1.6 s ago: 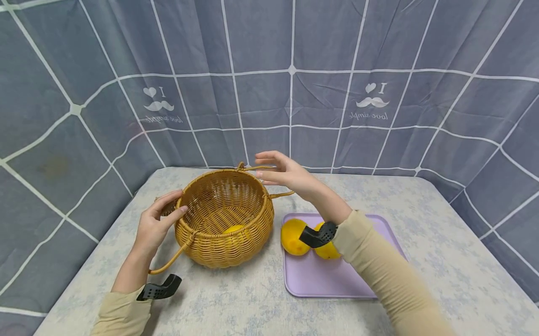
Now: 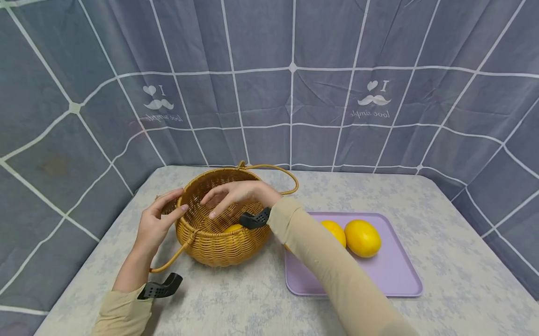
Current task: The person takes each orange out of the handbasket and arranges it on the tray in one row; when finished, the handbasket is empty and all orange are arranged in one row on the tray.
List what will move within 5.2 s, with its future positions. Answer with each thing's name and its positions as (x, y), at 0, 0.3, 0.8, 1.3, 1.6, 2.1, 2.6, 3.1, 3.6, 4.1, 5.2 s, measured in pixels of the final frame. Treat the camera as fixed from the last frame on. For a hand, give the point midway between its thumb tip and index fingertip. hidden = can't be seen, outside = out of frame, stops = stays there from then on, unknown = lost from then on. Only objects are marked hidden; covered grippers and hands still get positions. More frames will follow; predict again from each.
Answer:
yellow-orange citrus fruit: (235, 231) (235, 231) (231, 232) (227, 231) (223, 230) (215, 225) (212, 207) (241, 192) (294, 181) (350, 191) (396, 233)
right hand: (203, 210) (208, 221) (216, 229) (217, 231) (212, 230) (205, 219) (208, 196) (244, 180) (300, 171) (359, 185) (405, 228)

